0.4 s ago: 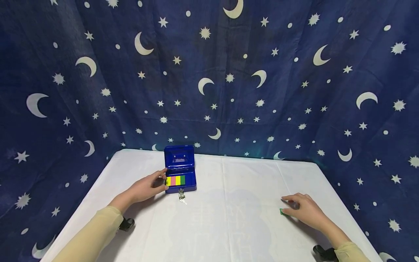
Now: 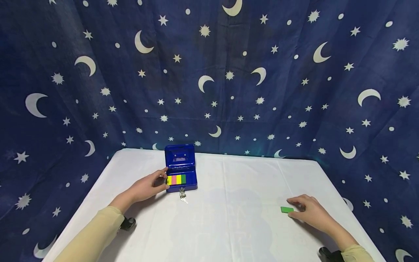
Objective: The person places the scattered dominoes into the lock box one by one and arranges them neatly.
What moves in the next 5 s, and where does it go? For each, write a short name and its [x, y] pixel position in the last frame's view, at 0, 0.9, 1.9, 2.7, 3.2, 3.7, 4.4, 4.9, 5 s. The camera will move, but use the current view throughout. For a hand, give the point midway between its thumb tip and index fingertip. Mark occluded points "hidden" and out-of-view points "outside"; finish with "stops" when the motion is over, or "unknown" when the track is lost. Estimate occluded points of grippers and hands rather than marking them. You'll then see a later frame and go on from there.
right hand: [289, 209] [295, 220] [283, 215] stops

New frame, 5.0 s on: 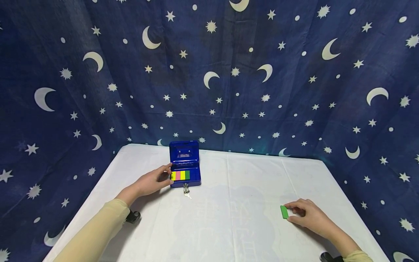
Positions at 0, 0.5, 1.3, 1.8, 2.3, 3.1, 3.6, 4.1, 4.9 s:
light green domino: [284, 212] [284, 211] [284, 211] [279, 204] [265, 192] [245, 177] [236, 171] [229, 169] [214, 168]
right hand: [287, 214] [288, 212] [287, 213] [283, 205] [268, 194] [248, 179] [240, 173] [232, 170] [217, 170]

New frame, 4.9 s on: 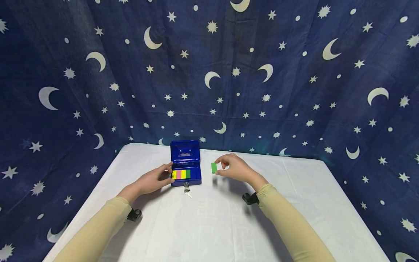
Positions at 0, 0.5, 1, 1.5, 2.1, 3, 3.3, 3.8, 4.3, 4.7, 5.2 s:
light green domino: [214, 167] [208, 169] [203, 170] [199, 169] [196, 168] [194, 170] [194, 171] stops
right hand: [217, 169] [210, 171] [205, 171] [201, 170] [197, 170] stops

